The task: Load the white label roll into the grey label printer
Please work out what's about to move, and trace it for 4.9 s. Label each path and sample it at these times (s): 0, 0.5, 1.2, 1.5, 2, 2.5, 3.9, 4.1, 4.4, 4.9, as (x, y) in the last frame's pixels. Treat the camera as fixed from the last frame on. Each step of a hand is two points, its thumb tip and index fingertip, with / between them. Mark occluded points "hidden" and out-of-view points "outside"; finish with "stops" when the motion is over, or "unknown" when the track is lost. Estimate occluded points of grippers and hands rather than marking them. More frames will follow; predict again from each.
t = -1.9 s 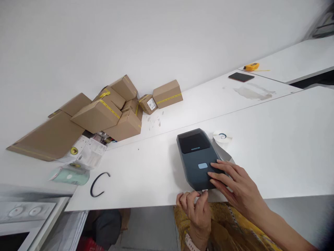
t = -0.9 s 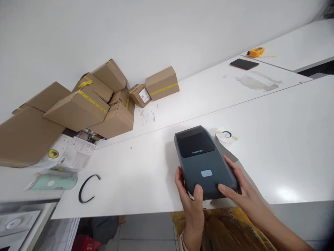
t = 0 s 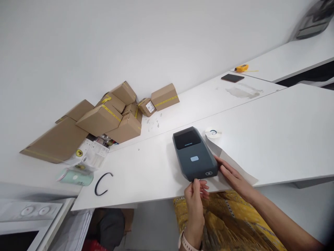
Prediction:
small white paper roll: hidden hidden hidden hidden (189, 153) (189, 153) hidden (234, 131) (230, 137) hidden
left hand: (196, 177)/(206, 183) (198, 179)/(207, 187) (182, 179)/(171, 168) (187, 175)/(178, 163) (170, 162)/(167, 151) (183, 143)/(175, 138) (177, 145)/(168, 138) stops
right hand: (220, 166)/(212, 156) (221, 168)/(211, 157) (197, 171)/(192, 159) (198, 171)/(195, 159) (204, 146)/(200, 128) (178, 94)/(181, 102) unknown

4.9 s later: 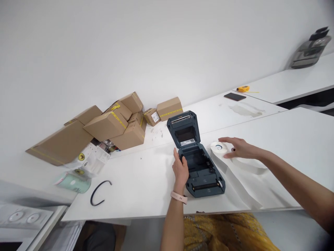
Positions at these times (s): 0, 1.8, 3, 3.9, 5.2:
large white label roll: (218, 149) hidden (195, 161) stops
left hand: (183, 157)/(175, 149) (185, 158)/(184, 152) (208, 201)/(215, 210) (213, 208)/(223, 221) (191, 183)/(184, 175)

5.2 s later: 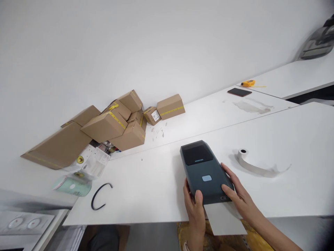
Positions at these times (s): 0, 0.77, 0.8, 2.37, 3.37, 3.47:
left hand: (196, 189)/(187, 179) (195, 198)/(186, 183) (195, 198)/(186, 183) (186, 161)/(182, 155) (185, 162)/(180, 153) (185, 162)/(179, 153)
right hand: (224, 184)/(219, 167) (214, 196)/(210, 181) (215, 197)/(211, 180) (198, 113)/(191, 118) unknown

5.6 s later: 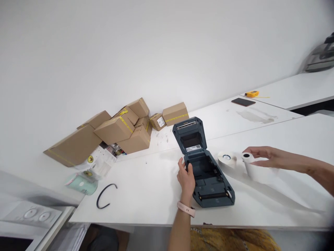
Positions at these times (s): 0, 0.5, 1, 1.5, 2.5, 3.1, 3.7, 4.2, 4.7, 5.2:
left hand: (188, 164)/(183, 158) (189, 164)/(183, 158) (193, 163)/(184, 159) (192, 164)/(186, 159) (210, 208)/(217, 201) (213, 221)/(218, 205) (212, 222)/(218, 209) (209, 215)/(216, 209) (207, 222)/(217, 218) (197, 189)/(187, 180)

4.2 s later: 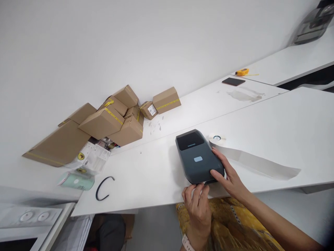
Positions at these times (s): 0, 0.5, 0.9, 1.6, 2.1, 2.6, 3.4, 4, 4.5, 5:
left hand: (201, 193)/(208, 187) (200, 200)/(209, 195) (189, 172)/(180, 164) (191, 170)/(182, 163) (186, 185)/(192, 188) (204, 183)/(209, 189) (183, 190)/(189, 188) (181, 175)/(177, 164) (180, 149)/(177, 145) (185, 147)/(176, 142)
right hand: (211, 169)/(212, 151) (213, 171)/(209, 164) (211, 166)/(215, 153) (212, 167)/(215, 153) (225, 171)/(219, 156) (223, 168)/(217, 158) (206, 173)/(200, 163) (209, 175)/(209, 156) (185, 117)/(183, 106) (187, 119)/(182, 113)

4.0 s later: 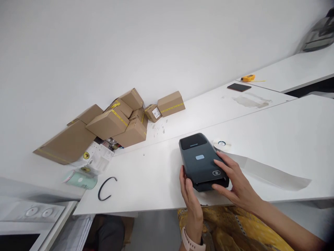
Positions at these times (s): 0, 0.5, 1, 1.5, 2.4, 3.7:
left hand: (185, 179)/(181, 168) (184, 153)/(181, 148) (189, 151)/(180, 145) (188, 152)/(179, 143) stops
right hand: (214, 181)/(214, 161) (190, 121)/(189, 111) (192, 124)/(187, 117) (194, 150)/(189, 152) (182, 135)/(177, 132) unknown

